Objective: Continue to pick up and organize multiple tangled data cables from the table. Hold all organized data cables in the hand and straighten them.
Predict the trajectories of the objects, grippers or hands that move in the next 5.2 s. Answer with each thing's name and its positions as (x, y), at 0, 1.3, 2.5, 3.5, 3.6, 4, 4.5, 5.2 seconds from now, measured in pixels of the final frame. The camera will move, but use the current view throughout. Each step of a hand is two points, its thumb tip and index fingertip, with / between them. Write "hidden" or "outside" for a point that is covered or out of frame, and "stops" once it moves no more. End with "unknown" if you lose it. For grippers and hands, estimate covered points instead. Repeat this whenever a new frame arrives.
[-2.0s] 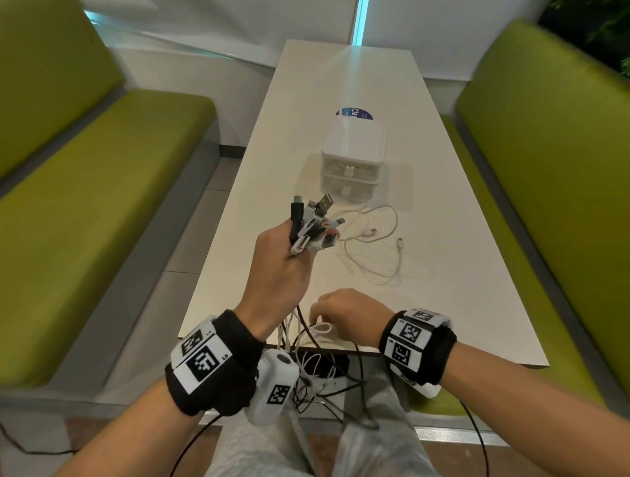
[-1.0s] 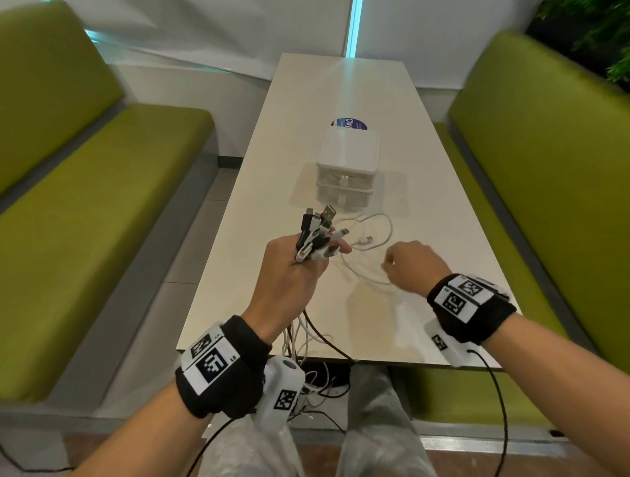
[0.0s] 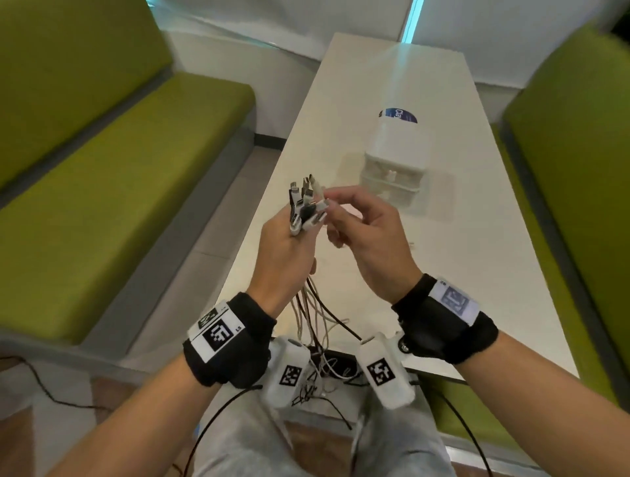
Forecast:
bundle of black and white data cables: (307, 211) (54, 92) (86, 154) (124, 122) (127, 132) (155, 150) (167, 157) (149, 136)
left hand: (324, 201)/(328, 224) (36, 68)/(67, 82) (96, 36)/(98, 66) (140, 142)/(145, 127) (152, 147)/(143, 128) (188, 174)/(179, 183) (165, 238)/(156, 244) (187, 167)/(186, 176)
right hand: (326, 204)/(321, 199) (39, 150)/(49, 144) (91, 126)/(86, 133) (82, 59)/(107, 75) (85, 62)/(113, 80) (101, 79)/(118, 85) (89, 48)/(115, 51) (88, 67)/(81, 65)

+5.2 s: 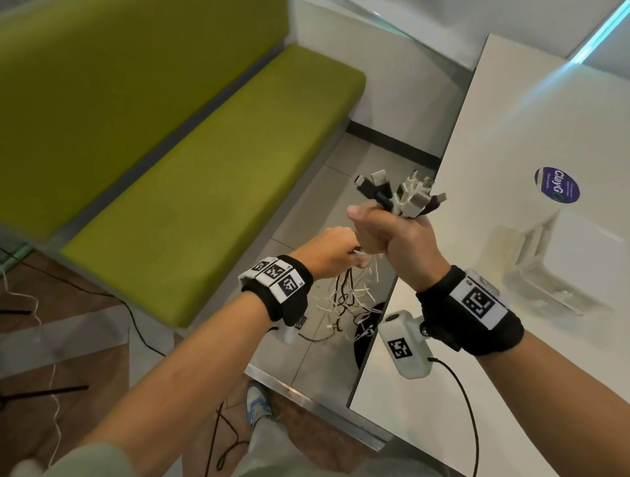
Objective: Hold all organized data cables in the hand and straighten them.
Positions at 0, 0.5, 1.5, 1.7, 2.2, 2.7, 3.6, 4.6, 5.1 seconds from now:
bundle of black and white data cables: (362, 254) (346, 260) (360, 247) (362, 239) (314, 230) (262, 226) (195, 242) (126, 184) (138, 205)
left hand: (365, 258)/(360, 265) (348, 269)/(333, 267) (276, 284)/(257, 280) (290, 277)/(286, 259) (333, 247)/(338, 205) (282, 165)/(278, 194) (173, 165)/(166, 210) (43, 44)/(32, 105) (126, 97)/(109, 151)
right hand: (351, 211)/(368, 237) (340, 239)/(375, 258) (375, 195)/(415, 224) (341, 177)/(375, 199) (287, 192)/(283, 185) (270, 226)/(281, 209) (197, 253)/(222, 272) (292, 299)/(281, 274) (248, 265)/(236, 261)

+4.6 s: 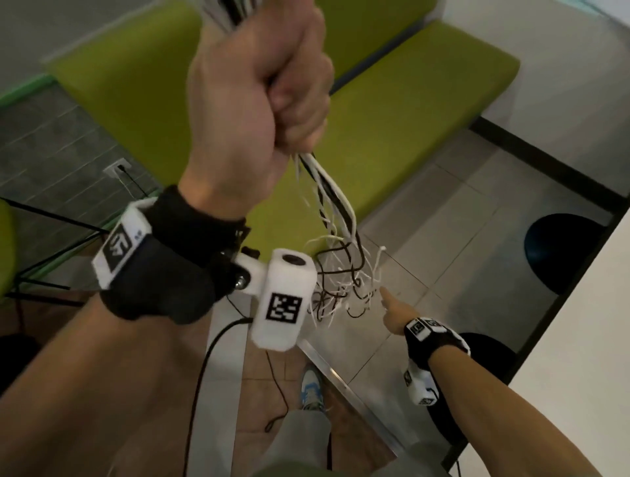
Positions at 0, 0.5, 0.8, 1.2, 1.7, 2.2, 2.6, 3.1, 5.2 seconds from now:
bundle of black and white data cables: (335, 202) (335, 224) (342, 226) (345, 223) (349, 208) (340, 214) (331, 206) (298, 196) (287, 166)
left hand: (298, 23)/(281, 101) (356, 93)/(328, 160) (361, 89)/(344, 162) (356, 74)/(335, 143) (346, 29)/(326, 113) (347, 54)/(324, 120) (342, 54)/(317, 131) (264, 5)/(259, 103) outside/(220, 37)
right hand: (393, 317)/(383, 285) (365, 275)/(352, 267) (295, 314)/(306, 305) (334, 313)/(335, 315) (371, 347)/(379, 306) (373, 292)/(371, 280) (325, 277)/(305, 264) (329, 328)/(317, 296) unknown

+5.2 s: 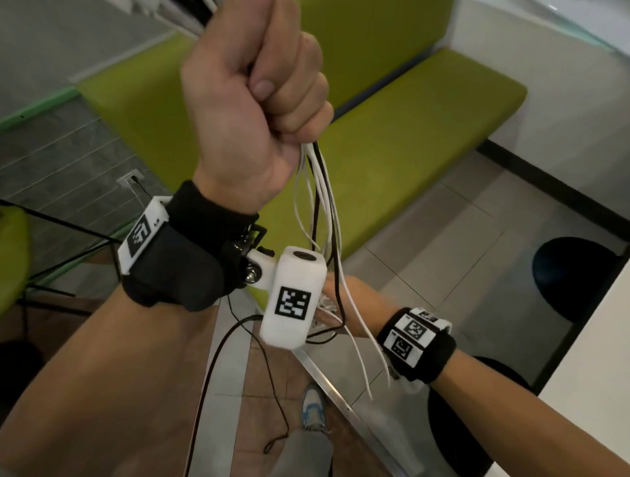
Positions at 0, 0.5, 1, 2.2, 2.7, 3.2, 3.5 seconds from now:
bundle of black and white data cables: (323, 202) (322, 202) (357, 211) (332, 219) (330, 221) (323, 229) (323, 232)

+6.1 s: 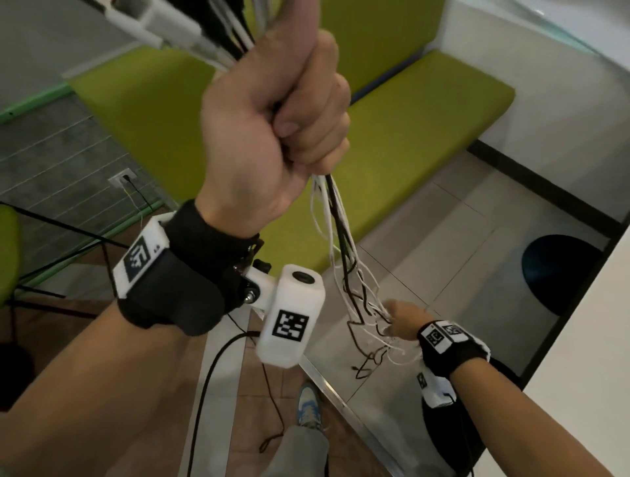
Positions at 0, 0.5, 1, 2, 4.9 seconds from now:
bundle of black and white data cables: (338, 221) (393, 265) (542, 303) outside outside
left hand: (305, 46)/(298, 115) (466, 171)/(412, 229) (612, 322)/(559, 356) outside outside
right hand: (384, 332)/(379, 310) (351, 290)/(346, 251) (468, 328)/(464, 306) outside outside

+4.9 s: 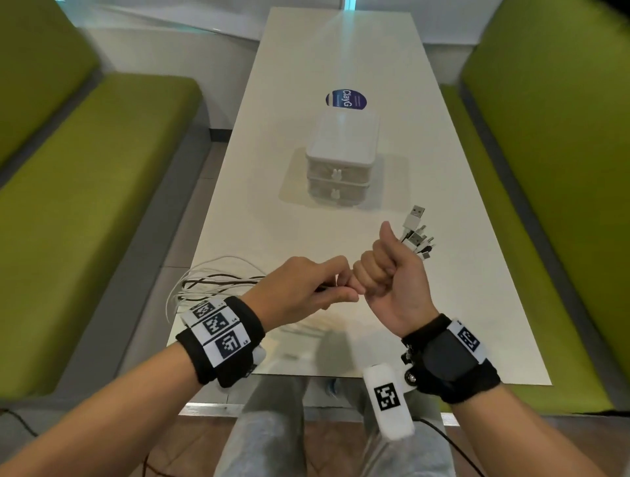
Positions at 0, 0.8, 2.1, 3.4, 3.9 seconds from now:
bundle of black and white data cables: (340, 285) (356, 280) (342, 262) (327, 270) (334, 287)
left hand: (358, 294)/(337, 288) (345, 294)/(309, 298) (245, 272)/(215, 279) (316, 275)/(313, 278) (328, 281)/(319, 285)
right hand: (377, 225)/(389, 268) (450, 201)/(444, 253) (482, 183)/(489, 239) (313, 287)/(349, 296) (325, 307)/(333, 312)

